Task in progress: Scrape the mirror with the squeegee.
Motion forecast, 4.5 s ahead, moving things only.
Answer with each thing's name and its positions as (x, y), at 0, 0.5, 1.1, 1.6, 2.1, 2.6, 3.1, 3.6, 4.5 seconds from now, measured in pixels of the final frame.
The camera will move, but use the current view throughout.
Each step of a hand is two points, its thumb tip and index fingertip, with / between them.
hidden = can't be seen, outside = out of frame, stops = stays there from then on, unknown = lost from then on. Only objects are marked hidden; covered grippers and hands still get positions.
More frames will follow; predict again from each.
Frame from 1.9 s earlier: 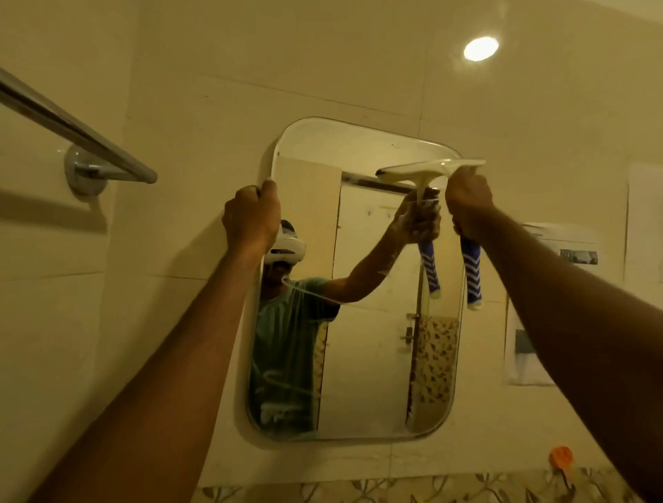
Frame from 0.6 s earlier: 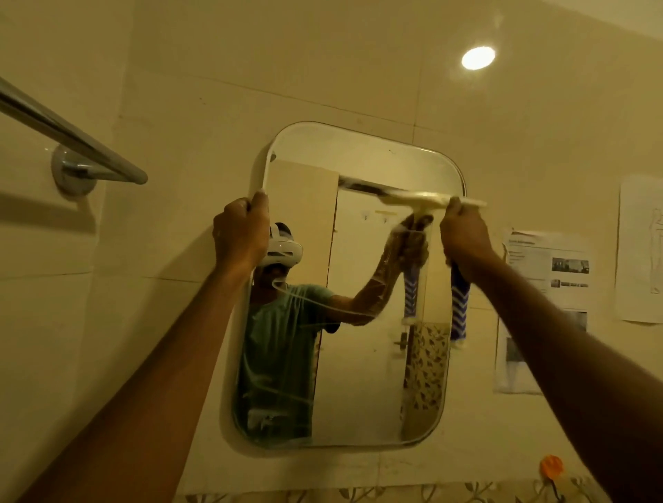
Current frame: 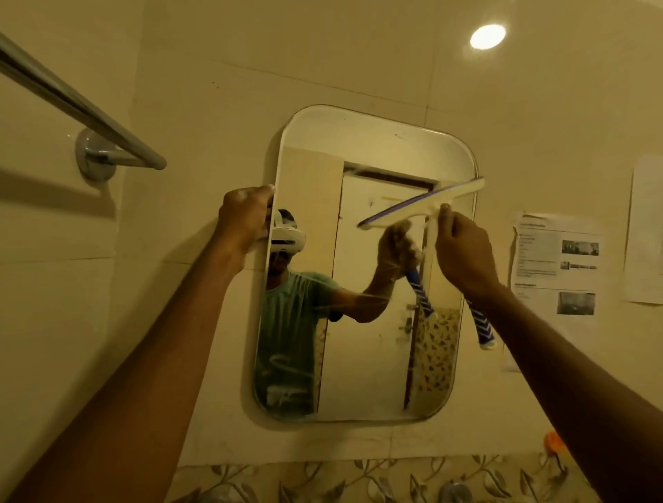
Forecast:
white squeegee with blue striped handle: (456, 259) (355, 307) (351, 283) (429, 286) (386, 304) (415, 334) (455, 359) (331, 383) (412, 420)
left hand: (272, 185)/(280, 201) (272, 182)/(283, 200) (256, 177)/(281, 197) (261, 182)/(283, 200) (271, 191)/(281, 210) (270, 212)/(279, 222) (273, 214)/(273, 217) (268, 222)/(274, 223) (260, 272)/(268, 281)
right hand: (442, 204)/(431, 237) (301, 295)/(314, 293) (294, 267)/(319, 285) (383, 283)/(389, 271) (342, 291)/(346, 289) (373, 315)/(375, 311) (416, 340)/(418, 342) (285, 369)/(300, 385) (365, 416)/(369, 416)

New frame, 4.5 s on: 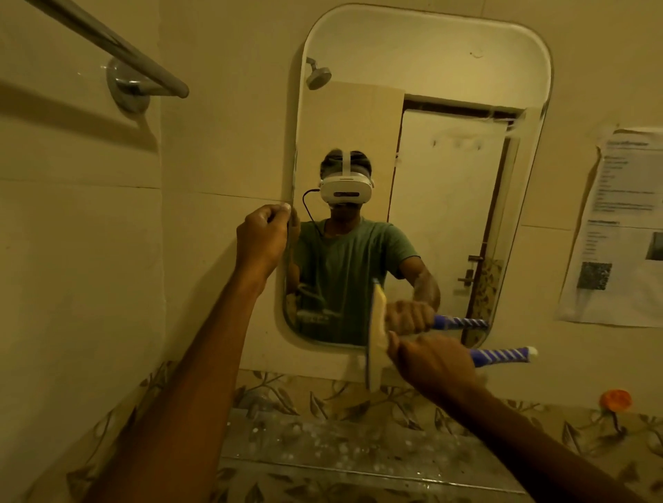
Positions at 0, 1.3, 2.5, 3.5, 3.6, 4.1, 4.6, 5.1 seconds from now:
white squeegee with blue striped handle: (437, 355) (506, 349) (481, 307) (517, 117) (518, 123) (497, 203) (488, 241) (496, 214)
left hand: (285, 202)/(294, 211) (287, 231)/(292, 235) (285, 223)/(291, 237) (302, 102)/(308, 125) (304, 101)/(307, 126) (304, 107)/(310, 133) (301, 106)/(309, 135) (295, 140)/(303, 165)
right hand: (387, 346)/(393, 347) (461, 326)/(471, 347) (440, 287)/(438, 268) (515, 43)/(496, 78) (514, 48)/(493, 85) (498, 136)/(473, 167) (493, 176)/(466, 207) (500, 141)/(472, 173)

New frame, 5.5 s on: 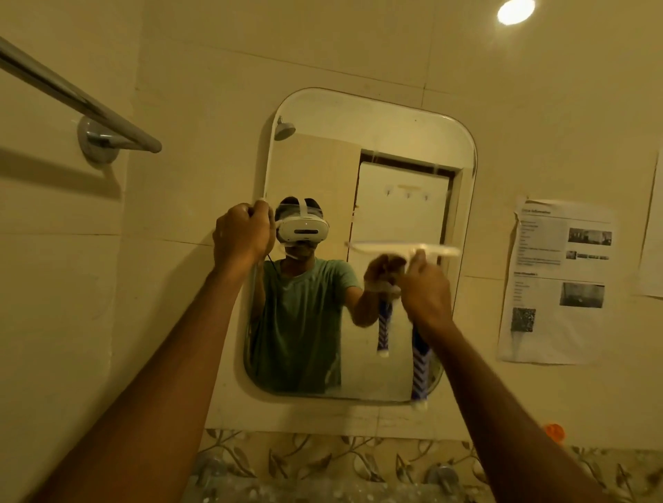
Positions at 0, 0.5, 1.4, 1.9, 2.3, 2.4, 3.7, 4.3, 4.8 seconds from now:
white squeegee with blue striped handle: (420, 306) (388, 351) (405, 320) (400, 392) (398, 419) (399, 416) (422, 399) (379, 395) (428, 388)
left hand: (259, 199)/(267, 221) (256, 197)/(269, 219) (252, 228)/(264, 244) (253, 248)/(261, 261) (244, 290)/(253, 298) stops
right hand: (419, 248)/(398, 275) (384, 287)/(364, 313) (406, 259)/(386, 283) (398, 324)/(379, 351) (390, 353)/(375, 388) (390, 351)/(375, 385) (371, 380)/(387, 401) (335, 387)/(341, 367) (380, 372)/(386, 371)

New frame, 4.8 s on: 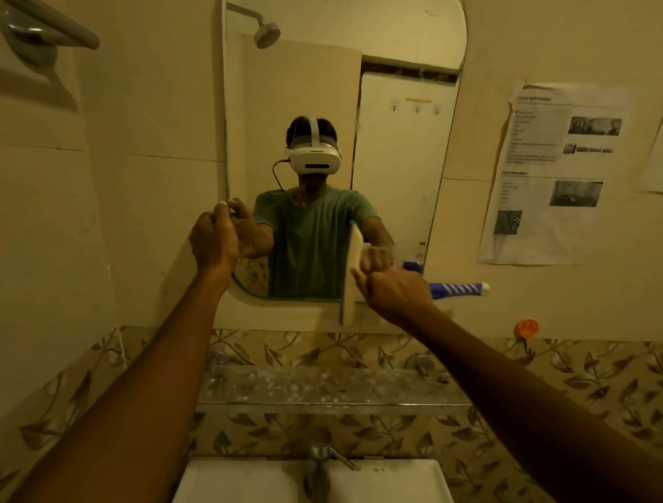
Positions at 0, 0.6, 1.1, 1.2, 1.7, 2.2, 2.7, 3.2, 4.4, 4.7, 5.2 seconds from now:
white squeegee with blue striped handle: (404, 288) (431, 283) (421, 305) (432, 320) (353, 303) (459, 311) (437, 294) (467, 320) (457, 323) (390, 311) (419, 316)
left hand: (219, 202)/(230, 214) (219, 201)/(231, 215) (215, 202)/(231, 219) (215, 202)/(229, 219) (216, 201)/(229, 217) (216, 208)/(228, 219) (216, 245)/(227, 256) (223, 249)/(228, 256) (241, 280)/(254, 280) (243, 277)/(258, 277) (234, 279)/(255, 279)
right hand: (357, 275)/(366, 276) (385, 259)/(401, 284) (386, 274)/(391, 290) (397, 285)/(401, 313) (303, 293)/(317, 290) (407, 293)/(428, 319) (386, 273)/(399, 289) (418, 297)/(432, 325) (402, 306)/(425, 333) (341, 297)/(351, 305) (370, 303)/(383, 307)

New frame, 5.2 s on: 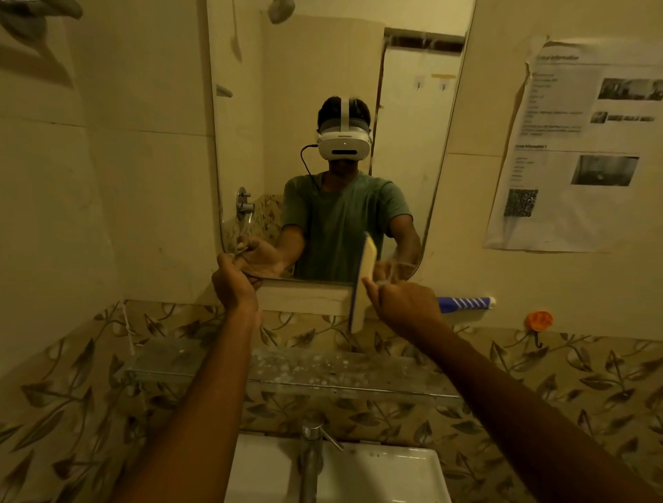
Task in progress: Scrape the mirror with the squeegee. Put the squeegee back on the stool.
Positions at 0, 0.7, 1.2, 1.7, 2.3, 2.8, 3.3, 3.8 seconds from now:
white squeegee with blue striped handle: (412, 301) (491, 326) (503, 386) outside outside outside outside outside
left hand: (227, 257)/(248, 257) (270, 274)/(280, 278) (342, 319)/(327, 295) outside/(416, 469) outside outside outside outside
right hand: (365, 286)/(380, 291) (442, 294)/(455, 327) (471, 324)/(466, 348) outside outside outside outside outside

